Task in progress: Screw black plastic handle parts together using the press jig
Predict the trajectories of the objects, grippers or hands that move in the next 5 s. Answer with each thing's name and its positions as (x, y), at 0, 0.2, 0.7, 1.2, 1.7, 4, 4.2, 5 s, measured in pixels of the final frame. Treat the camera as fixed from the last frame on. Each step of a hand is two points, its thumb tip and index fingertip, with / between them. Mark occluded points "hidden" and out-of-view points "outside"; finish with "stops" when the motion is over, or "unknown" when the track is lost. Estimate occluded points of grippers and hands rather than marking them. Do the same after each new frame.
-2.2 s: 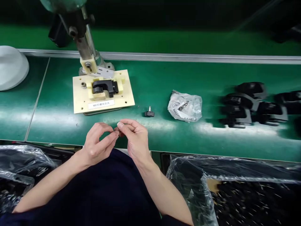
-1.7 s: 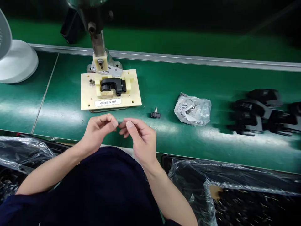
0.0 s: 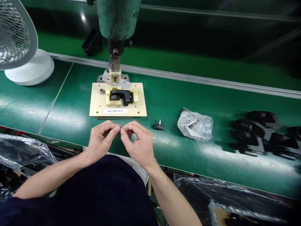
black plastic clamp handle: (122, 96) (122, 96) (122, 96) (122, 96) (122, 96) (122, 96) (122, 96) (131, 144)
small metal screw: (121, 129) (121, 96) (115, 83) (115, 83) (114, 81) hidden hidden hidden
left hand: (120, 127)/(121, 130) (108, 96)/(110, 92) (114, 80)/(117, 74) (116, 80)/(114, 74) (116, 81)/(113, 77) (80, 126)/(80, 117) (83, 127)/(86, 118) (92, 135)/(101, 120)
right hand: (124, 127)/(122, 133) (124, 96)/(122, 101) (116, 83)/(112, 87) (115, 82)/(113, 84) (119, 79)/(118, 85) unknown

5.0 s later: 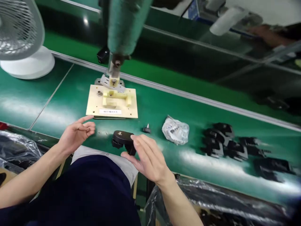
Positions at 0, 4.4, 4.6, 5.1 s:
black plastic clamp handle: hidden outside (57, 140) (102, 143)
black knob with threaded stud: hidden (86, 173) (86, 160) (108, 152)
left hand: (90, 131)/(99, 118) outside (48, 147)/(50, 131) (94, 149)/(107, 138)
right hand: (124, 151)/(129, 140) (86, 178)/(84, 170) (89, 164)/(89, 154) (107, 155)/(109, 147)

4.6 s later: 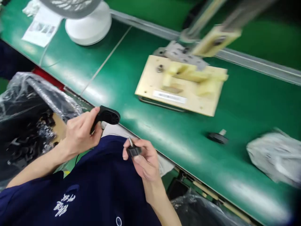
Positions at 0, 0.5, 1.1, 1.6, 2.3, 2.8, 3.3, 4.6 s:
black plastic clamp handle: (105, 117) (154, 136) (218, 158) (220, 172) (224, 175) (222, 175) (260, 202) (192, 145)
black knob with threaded stud: (134, 150) (159, 151) (240, 159) (215, 164) (228, 175) (225, 173) hidden hidden
black rectangular plastic housing: hidden (229, 2) (229, 2) (229, 2) outside outside hidden (146, 131)
left hand: (96, 121)/(102, 106) (142, 140)/(176, 136) (181, 172)/(220, 172) outside (279, 7)/outside outside unknown
right hand: (138, 157)/(136, 145) (159, 154)/(160, 144) (260, 165)/(225, 149) (209, 163)/(232, 160) (225, 175)/(239, 170) (220, 174)/(235, 168) (260, 202)/(262, 185) (181, 140)/(197, 136)

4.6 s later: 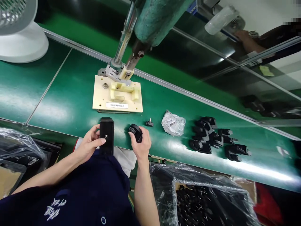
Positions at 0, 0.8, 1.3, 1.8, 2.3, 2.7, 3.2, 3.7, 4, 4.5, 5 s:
black plastic clamp handle: (136, 132) (134, 129) (138, 129) (145, 118) (124, 93) (122, 93) (136, 108) stops
black rectangular plastic housing: (107, 136) (115, 134) (119, 132) (68, 110) (78, 108) stops
left hand: (107, 139)/(107, 125) (114, 142)/(113, 128) (120, 144)/(118, 127) (60, 104)/(64, 100) (69, 108)/(59, 93) (103, 100)/(92, 89) (110, 108)/(104, 97) (109, 105)/(105, 97) (109, 105)/(107, 97) (108, 100)/(107, 93) (106, 116)/(114, 105)
right hand: (130, 131)/(137, 126) (130, 128)/(136, 121) (136, 132)/(147, 122) (137, 117)/(143, 107) (125, 93)/(125, 83) (133, 86)/(130, 88) (147, 107)/(143, 102) (161, 106)/(153, 99) unknown

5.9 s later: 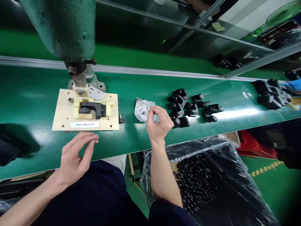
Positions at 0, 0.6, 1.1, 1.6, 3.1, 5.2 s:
small metal screw: (151, 109) (98, 140) (97, 144) (82, 98) (82, 95) hidden
left hand: (94, 142)/(100, 138) (97, 138)/(95, 147) (97, 143)/(93, 150) (72, 95)/(72, 91) (80, 93)/(78, 91) (71, 149)/(76, 141)
right hand: (150, 111)/(147, 111) (101, 146)/(95, 149) (99, 145)/(99, 149) (84, 99)/(81, 101) (86, 93)/(88, 99) unknown

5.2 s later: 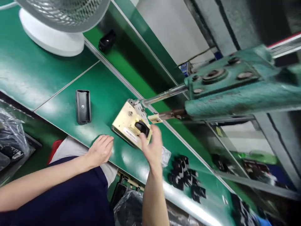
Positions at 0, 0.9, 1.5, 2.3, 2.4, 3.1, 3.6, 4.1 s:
black plastic clamp handle: (142, 128) (135, 162) (129, 172) (111, 151) (112, 150) (110, 160) (123, 161) (117, 154)
black rectangular plastic housing: (83, 107) (83, 107) (88, 106) (101, 150) (101, 151) (102, 157) (112, 155) (102, 164)
left hand: (110, 146)/(115, 143) (128, 172)/(138, 165) (85, 95)/(89, 100) (105, 146)/(100, 143) (105, 146)/(99, 145) (107, 148)/(97, 153) (114, 151)/(105, 155) (108, 146)/(102, 157)

